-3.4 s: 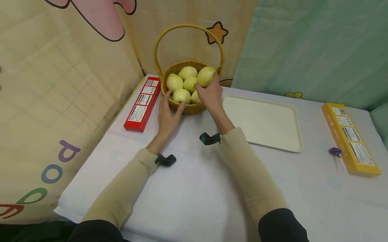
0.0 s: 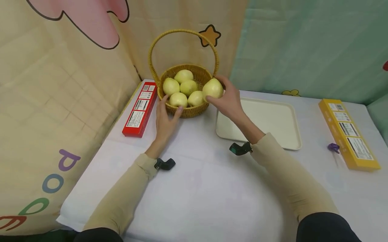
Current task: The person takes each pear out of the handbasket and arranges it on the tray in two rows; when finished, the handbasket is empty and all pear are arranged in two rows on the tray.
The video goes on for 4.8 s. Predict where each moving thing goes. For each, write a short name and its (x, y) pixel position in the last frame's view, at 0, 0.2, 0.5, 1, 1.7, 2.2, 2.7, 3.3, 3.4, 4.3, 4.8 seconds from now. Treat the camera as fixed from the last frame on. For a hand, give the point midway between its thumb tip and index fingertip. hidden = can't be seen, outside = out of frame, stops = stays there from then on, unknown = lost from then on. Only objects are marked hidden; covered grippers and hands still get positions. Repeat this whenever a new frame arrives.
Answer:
yellow-green pear: (213, 89) (222, 92) (230, 97) (231, 98) (230, 97) (233, 97) (237, 97) (237, 98) (235, 97) stops
right hand: (210, 85) (220, 88) (229, 92) (229, 93) (229, 94) (232, 93) (232, 87) (235, 95) (233, 95) (229, 86) (206, 82)

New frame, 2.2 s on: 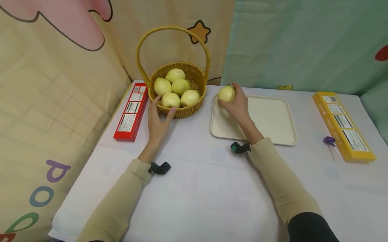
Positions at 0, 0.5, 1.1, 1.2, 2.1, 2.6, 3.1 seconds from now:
right hand: (225, 91) (225, 85) (229, 93) (226, 92) (222, 84) (197, 81) (180, 78)

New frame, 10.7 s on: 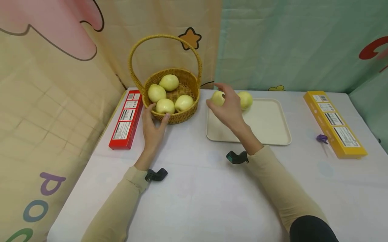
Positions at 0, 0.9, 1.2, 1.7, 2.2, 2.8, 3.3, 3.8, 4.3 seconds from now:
yellow-green pear: (184, 104) (184, 104) (183, 103) (182, 101) (181, 101) (181, 97) (186, 96) (208, 97) (246, 90)
right hand: (211, 92) (179, 94) (180, 95) (177, 96) (176, 101) (176, 95) (181, 94) (203, 96) (242, 88)

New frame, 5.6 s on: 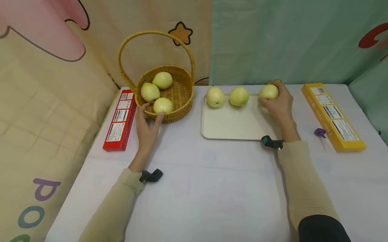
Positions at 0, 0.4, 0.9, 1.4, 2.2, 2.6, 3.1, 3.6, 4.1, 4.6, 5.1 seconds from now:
yellow-green pear: (269, 94) (271, 94) (271, 93) (267, 94) (261, 95) (265, 94) (260, 95) (264, 94) stops
right hand: (266, 89) (268, 89) (268, 89) (264, 89) (260, 88) (263, 87) (261, 89) (264, 89) (268, 83) (253, 80) (236, 84)

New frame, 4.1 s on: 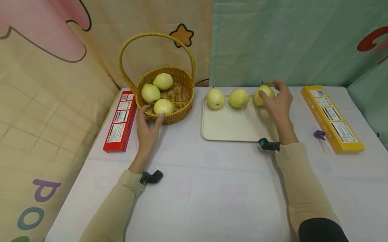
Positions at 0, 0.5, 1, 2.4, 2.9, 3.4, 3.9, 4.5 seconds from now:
yellow-green pear: (164, 108) (164, 108) (164, 108) (164, 108) (162, 106) (162, 106) (163, 103) (173, 96)
left hand: (154, 110) (153, 109) (148, 108) (142, 107) stops
right hand: (268, 85) (254, 82) (237, 86) (167, 94) (157, 104) (157, 108) (158, 104) (168, 92)

